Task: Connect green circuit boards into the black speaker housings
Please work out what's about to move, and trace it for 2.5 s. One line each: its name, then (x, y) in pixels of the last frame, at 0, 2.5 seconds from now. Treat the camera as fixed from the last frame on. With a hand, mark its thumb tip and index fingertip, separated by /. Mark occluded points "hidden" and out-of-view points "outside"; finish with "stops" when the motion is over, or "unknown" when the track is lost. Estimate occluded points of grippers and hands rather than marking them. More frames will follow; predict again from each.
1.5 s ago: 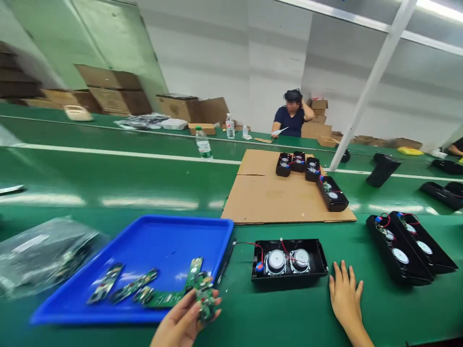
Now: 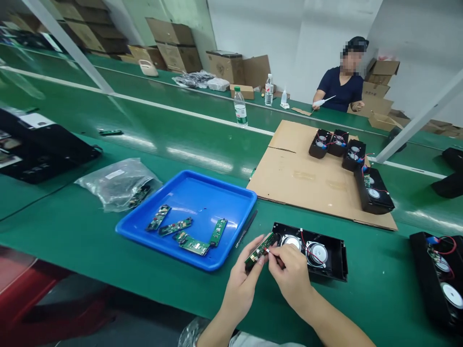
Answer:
green circuit board: (260, 251) (261, 265)
left hand: (262, 255)/(261, 239) (273, 280)/(267, 269)
right hand: (273, 251)/(268, 260) (285, 263)/(273, 255)

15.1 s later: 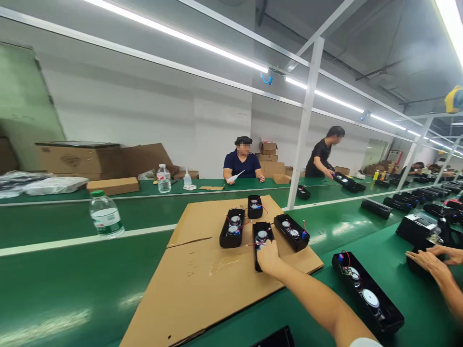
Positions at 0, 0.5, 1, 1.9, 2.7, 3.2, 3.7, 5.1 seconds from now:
black speaker housing: (232, 227) (229, 232) (222, 267) stops
black speaker housing: (275, 339) (275, 339) outside outside stops

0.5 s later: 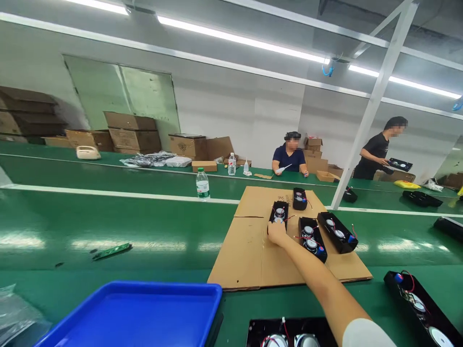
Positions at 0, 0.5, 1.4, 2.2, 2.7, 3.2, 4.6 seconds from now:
black speaker housing: (279, 217) (276, 244) stops
black speaker housing: (291, 334) outside outside stops
right hand: (263, 235)/(265, 228) outside/(294, 327) outside outside outside (284, 325)/(282, 327) outside

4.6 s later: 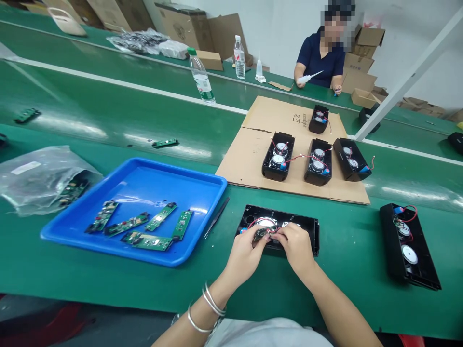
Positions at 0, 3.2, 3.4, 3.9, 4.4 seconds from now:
green circuit board: (166, 144) hidden (183, 194) (218, 264) (216, 264)
black speaker housing: (279, 156) (289, 238) (296, 238) stops
right hand: (272, 231)/(274, 238) (304, 249)/(310, 234) (278, 263)/(267, 257) (257, 252)/(252, 256) (276, 240)/(270, 244)

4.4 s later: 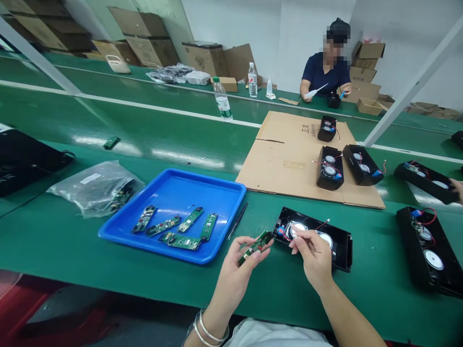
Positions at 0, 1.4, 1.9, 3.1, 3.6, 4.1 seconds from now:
green circuit board: (255, 248) (265, 251) (268, 249) (295, 234) (294, 237) (293, 233)
left hand: (259, 248)/(253, 241) (265, 259)/(269, 239) (267, 256)/(267, 237) (301, 240)/(298, 227) (300, 240)/(304, 232) (300, 237)/(296, 228)
right hand: (297, 236)/(291, 241) (274, 251)/(268, 261) (291, 247)/(294, 248) (306, 239)/(302, 244) (301, 239)/(302, 244) (319, 222)/(323, 218)

